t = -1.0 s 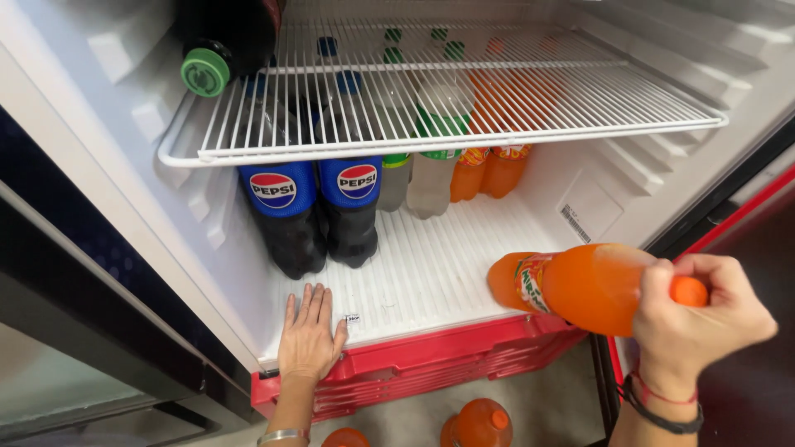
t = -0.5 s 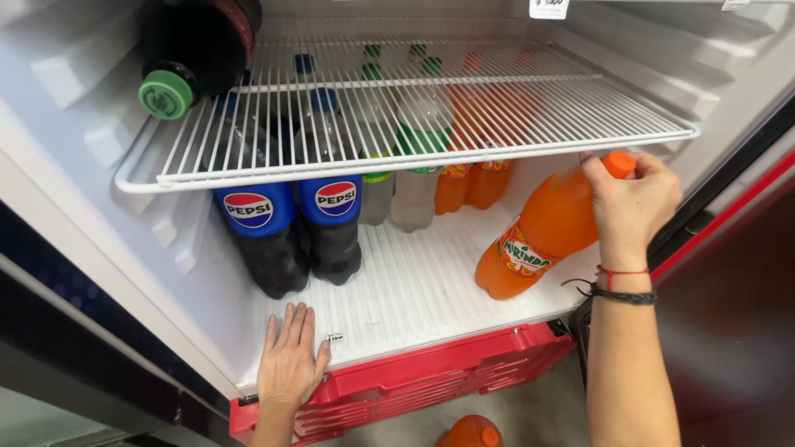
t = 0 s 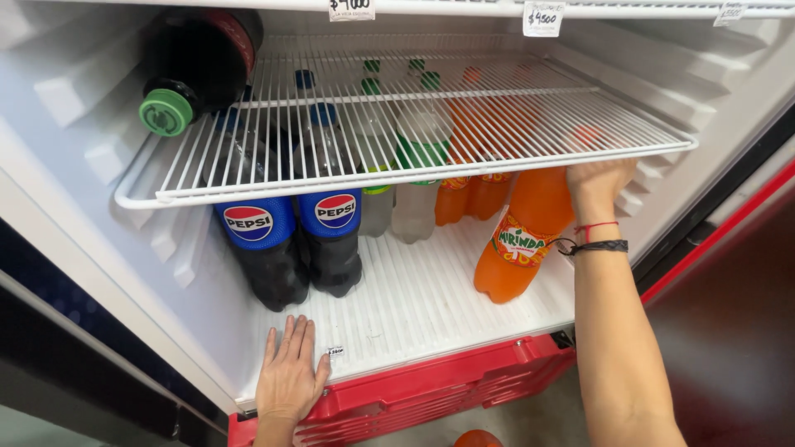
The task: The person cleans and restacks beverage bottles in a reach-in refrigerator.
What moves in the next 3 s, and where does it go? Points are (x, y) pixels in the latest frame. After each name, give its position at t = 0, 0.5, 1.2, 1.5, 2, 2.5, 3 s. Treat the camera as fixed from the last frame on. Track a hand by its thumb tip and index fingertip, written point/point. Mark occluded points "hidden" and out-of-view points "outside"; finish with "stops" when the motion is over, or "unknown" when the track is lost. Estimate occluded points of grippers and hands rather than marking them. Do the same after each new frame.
orange Mirinda soda bottle: (532, 221) (521, 221) (527, 197) (530, 191) stops
right hand: (587, 134)/(582, 137) (501, 211)/(575, 183) (485, 236)/(546, 211) (484, 236)/(546, 212) (486, 235)/(539, 220) (485, 296)/(502, 298) outside/(480, 436)

